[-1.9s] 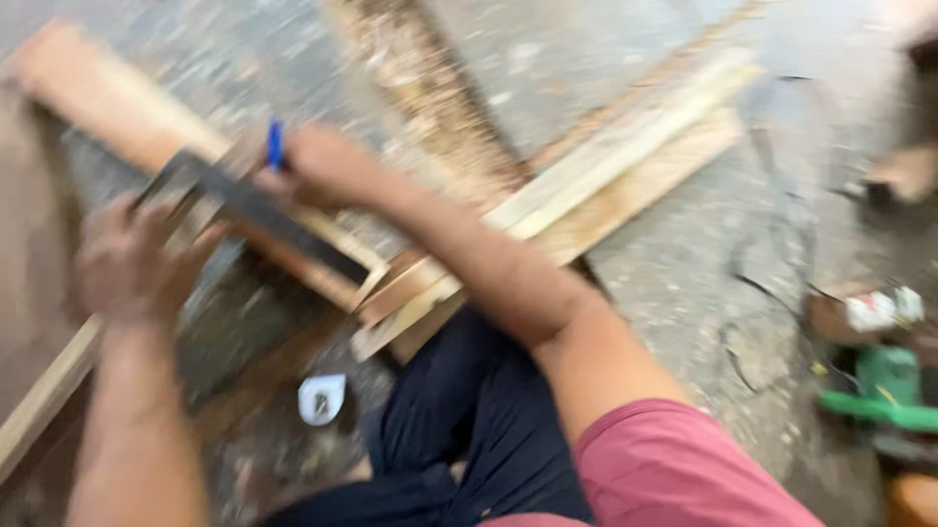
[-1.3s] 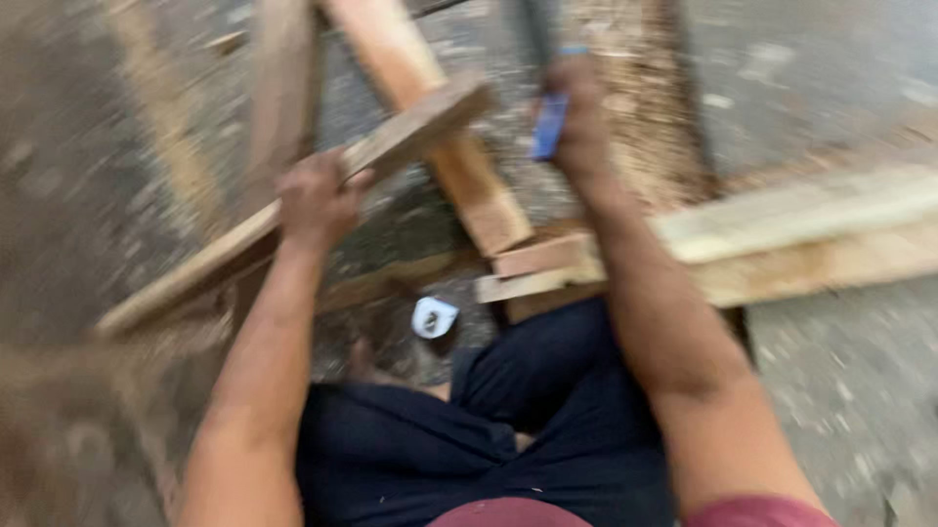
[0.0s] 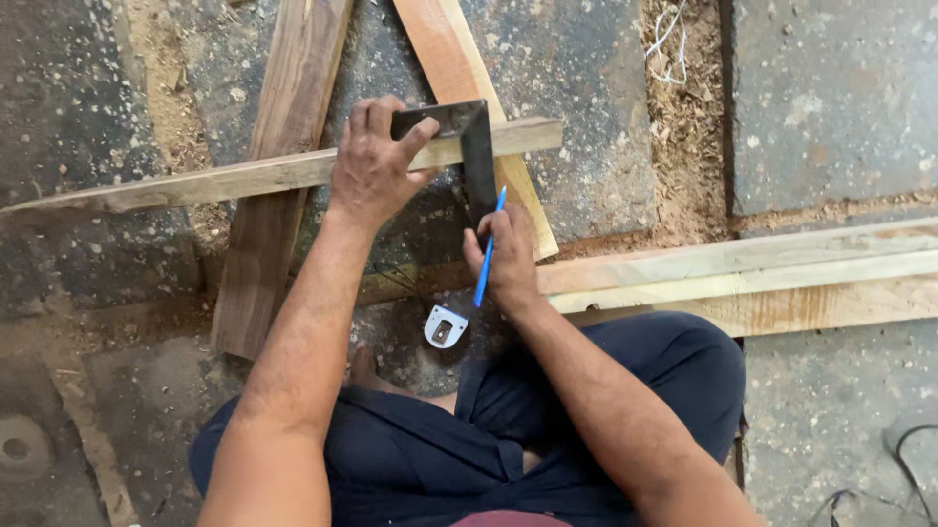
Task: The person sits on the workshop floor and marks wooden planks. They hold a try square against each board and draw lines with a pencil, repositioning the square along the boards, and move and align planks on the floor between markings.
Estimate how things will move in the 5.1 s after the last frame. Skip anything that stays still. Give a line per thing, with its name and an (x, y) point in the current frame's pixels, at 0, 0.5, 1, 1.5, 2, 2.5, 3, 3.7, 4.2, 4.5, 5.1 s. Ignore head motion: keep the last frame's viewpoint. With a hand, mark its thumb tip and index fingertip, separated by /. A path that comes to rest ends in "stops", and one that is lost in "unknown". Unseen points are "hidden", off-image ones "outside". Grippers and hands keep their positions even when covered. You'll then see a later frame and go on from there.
metal try square: (478, 158) (476, 175) (477, 173) (472, 169) (470, 166) (475, 165) (464, 161) (449, 165) (455, 165) stops
blue pen: (488, 252) (534, 233) (518, 217) (506, 211) (502, 206) (517, 213) (537, 196) (542, 190) (502, 210) (494, 211) (494, 209)
dark brown plank with pale edge: (286, 174) (279, 178) (283, 175) (283, 171) (282, 168) (282, 168) (277, 167) (262, 172) stops
left hand: (434, 166)/(435, 121) (427, 173)/(434, 152) (429, 170)/(435, 151) (426, 165)/(429, 151) (422, 159)/(425, 148) (421, 169)/(432, 146) (415, 163)/(421, 144) (393, 179)/(404, 148) (397, 178)/(409, 149) stops
right hand: (469, 231)/(486, 230) (519, 205)/(521, 178) (502, 190)/(504, 165) (492, 184)/(493, 159) (490, 186)/(495, 163) (502, 186)/(506, 168) (521, 167)/(525, 146) (522, 161)/(526, 144) (482, 178)/(483, 163) (477, 183)/(474, 166) (478, 182)/(475, 165)

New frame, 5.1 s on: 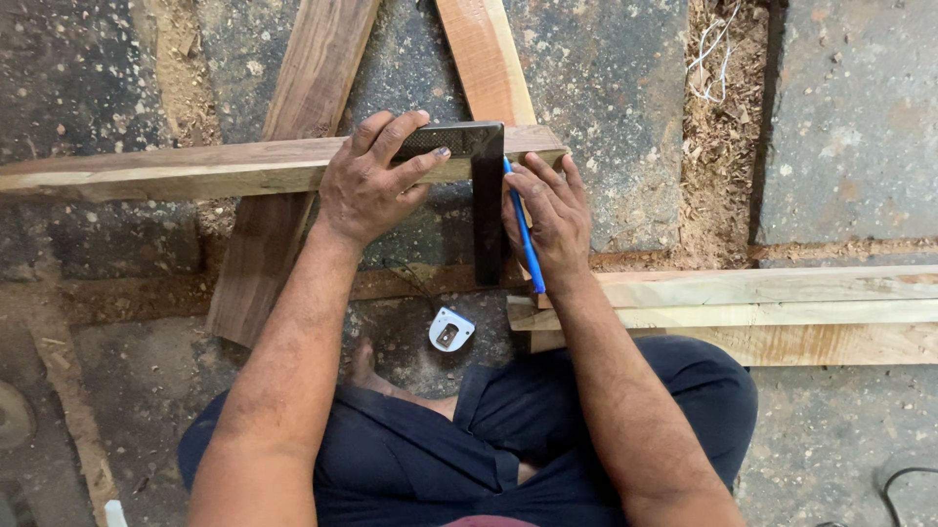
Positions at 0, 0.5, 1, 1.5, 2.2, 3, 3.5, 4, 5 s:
metal try square: (488, 176) (485, 176) (487, 177) (488, 177) (497, 178) (505, 195) (500, 193) (501, 192) (500, 171)
blue pen: (523, 225) (522, 227) (522, 226) (537, 234) (583, 207) (576, 241) (551, 239) (545, 237) (528, 278)
dark brown plank with pale edge: (281, 165) (282, 168) (281, 170) (279, 168) (287, 171) (264, 173) (264, 171) (265, 172) (272, 160)
left hand: (428, 178)/(444, 156) (428, 178)/(441, 160) (428, 179)/(441, 159) (426, 182)/(442, 156) (444, 180)/(456, 153) (464, 200)/(461, 173) (461, 200)/(457, 169) (456, 201)/(459, 170) (462, 179)/(450, 141)
right hand: (510, 196)/(509, 179) (507, 198)/(509, 180) (507, 195)/(507, 177) (517, 201)/(520, 190) (561, 174)/(570, 155) (551, 192)/(554, 171) (526, 202)/(536, 197) (520, 198)/(532, 196) (510, 241)/(525, 235)

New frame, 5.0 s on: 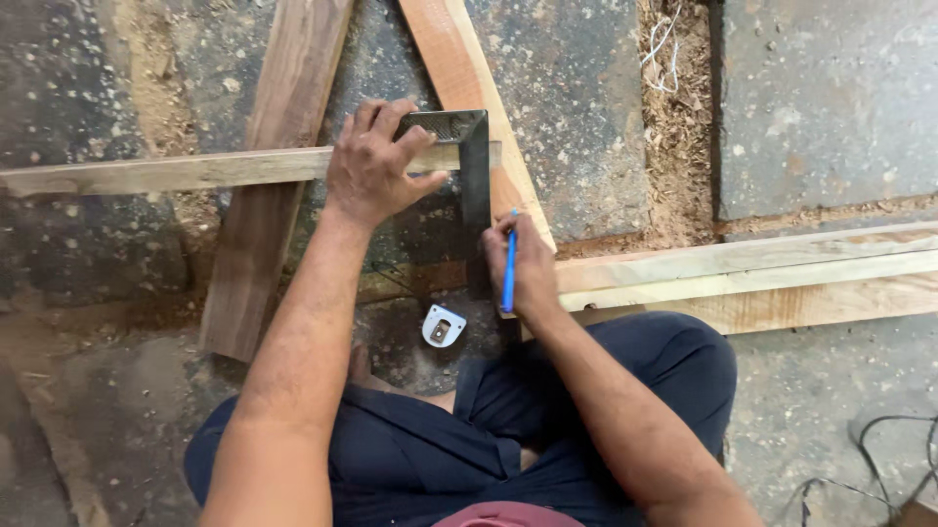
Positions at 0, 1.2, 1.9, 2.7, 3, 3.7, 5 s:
metal try square: (475, 165) (669, 85) (635, 90) (611, 96) (610, 90) (609, 86) (499, 108)
blue pen: (510, 266) (650, 172) (620, 166) (604, 165) (608, 166) (612, 163) (511, 197)
dark brown plank with pale edge: (252, 167) (303, 169) (303, 165) (299, 162) (297, 161) (293, 159) (299, 164)
left hand: (439, 175)/(425, 139) (384, 173)/(397, 144) (383, 166)/(389, 135) (414, 174)/(395, 123) (415, 172)/(398, 121) (419, 167)/(401, 117) (450, 76)/(427, 59)
right hand: (489, 233)/(503, 226) (639, 148)/(667, 138) (617, 147)/(636, 132) (594, 150)/(613, 136) (593, 150)/(618, 135) (594, 146)/(613, 133) (498, 170)/(518, 158)

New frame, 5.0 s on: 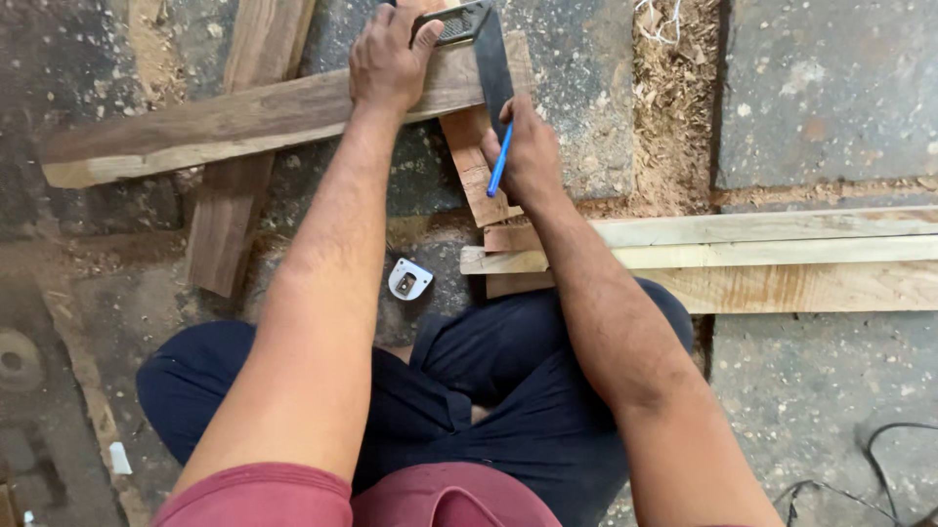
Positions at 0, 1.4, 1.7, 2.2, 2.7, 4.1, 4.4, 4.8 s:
metal try square: (492, 62) (511, 81) (514, 70) (522, 74) (531, 46) (427, 115) (430, 106) (441, 106)
blue pen: (501, 158) (587, 102) (587, 55) (581, 81) (553, 123) (498, 194) (516, 168) (480, 150)
dark brown plank with pale edge: (290, 114) (288, 115) (286, 116) (292, 119) (280, 118) (218, 119) (209, 124) (212, 126)
left hand: (442, 26)/(422, 9) (460, 40)/(438, 26) (463, 39)/(445, 3) (469, 47)/(452, 14) (465, 71)/(439, 3) (386, 122)/(389, 79) (382, 122)/(387, 90) (392, 117)/(398, 86)
right hand: (489, 129)/(510, 116) (544, 98)/(543, 95) (544, 74)/(545, 74) (545, 78)/(549, 78) (535, 121)/(560, 106) (476, 168)/(485, 164) (497, 131)/(499, 113) (461, 116)/(467, 104)

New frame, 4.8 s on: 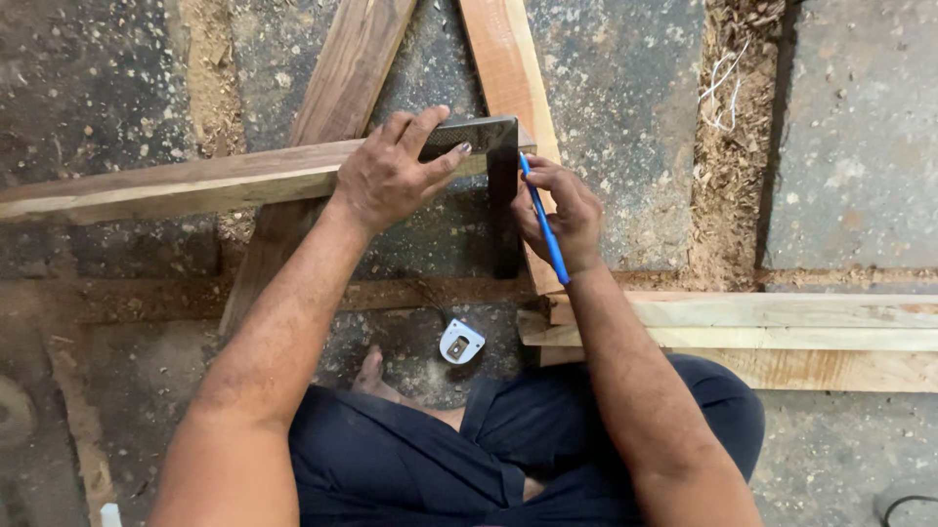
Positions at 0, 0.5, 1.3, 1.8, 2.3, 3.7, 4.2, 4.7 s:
metal try square: (503, 170) (503, 171) (503, 168) (499, 138) (715, 119) (507, 236) stops
blue pen: (544, 218) (541, 215) (547, 203) (524, 237) (694, 242) (629, 212) (583, 207) (582, 197)
dark brown plank with pale edge: (271, 176) (283, 176) (283, 177) (273, 161) (272, 193) (298, 244) stops
left hand: (450, 175)/(463, 149) (447, 175)/(460, 148) (445, 180)/(464, 144) (448, 147)/(453, 90) (447, 195)/(435, 114) (455, 214)/(460, 171) (453, 214)/(456, 173) (452, 212)/(463, 172)
right hand: (526, 183)/(536, 174) (519, 181)/(530, 175) (525, 172)/(536, 165) (495, 215)/(523, 208) (661, 202)/(698, 203) (586, 189)/(575, 189) (529, 187)/(532, 191) (533, 189)/(540, 186)

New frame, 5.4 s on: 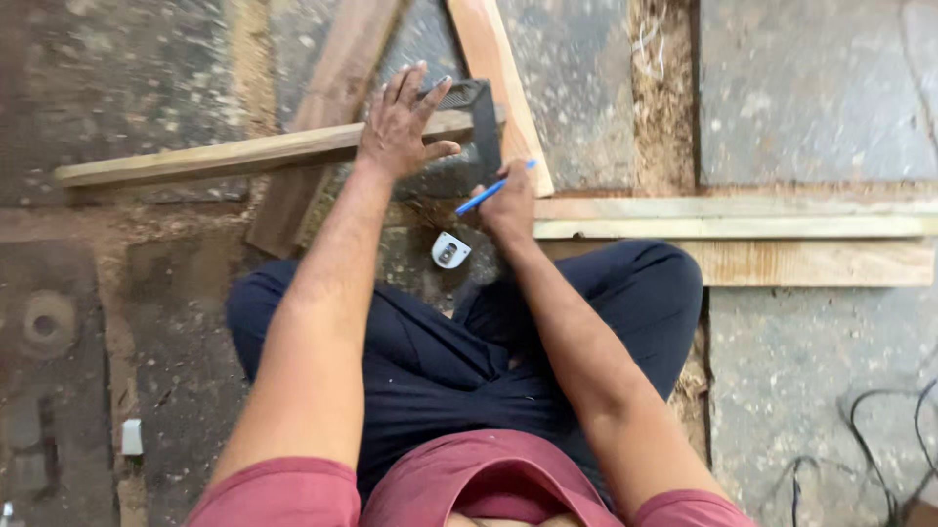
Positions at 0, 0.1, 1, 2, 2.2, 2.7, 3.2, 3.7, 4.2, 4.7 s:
metal try square: (485, 127) (520, 111) (774, 436) (778, 420) stops
blue pen: (492, 190) (526, 174) (754, 461) (714, 368) (643, 285) (654, 157) (572, 154) (435, 186) (749, 151) (719, 162)
dark brown plank with pale edge: (281, 149) (281, 149) (345, 127) (375, 117) stops
pale plank with orange end: (740, 208) (740, 208) (740, 208) (725, 210) (646, 186) (590, 169) (523, 168) (408, 181) (399, 188) (420, 209)
left hand: (452, 144)/(444, 81) (429, 130)/(407, 73) (426, 92)/(420, 83) (476, 158)/(461, 151) (365, 116)/(371, 132) (317, 109)/(391, 125) (293, 184)/(276, 150) (364, 200)/(354, 149) (366, 200)/(369, 174) (360, 224)/(369, 183)
right hand: (474, 184)/(509, 169) (515, 166)/(543, 153) (742, 438)/(772, 459) (719, 328)/(708, 312) (657, 253)/(649, 235) (633, 139)/(646, 125) (532, 162)/(567, 145) (409, 191)/(419, 160) (717, 121)/(709, 129) (700, 134)/(669, 150)

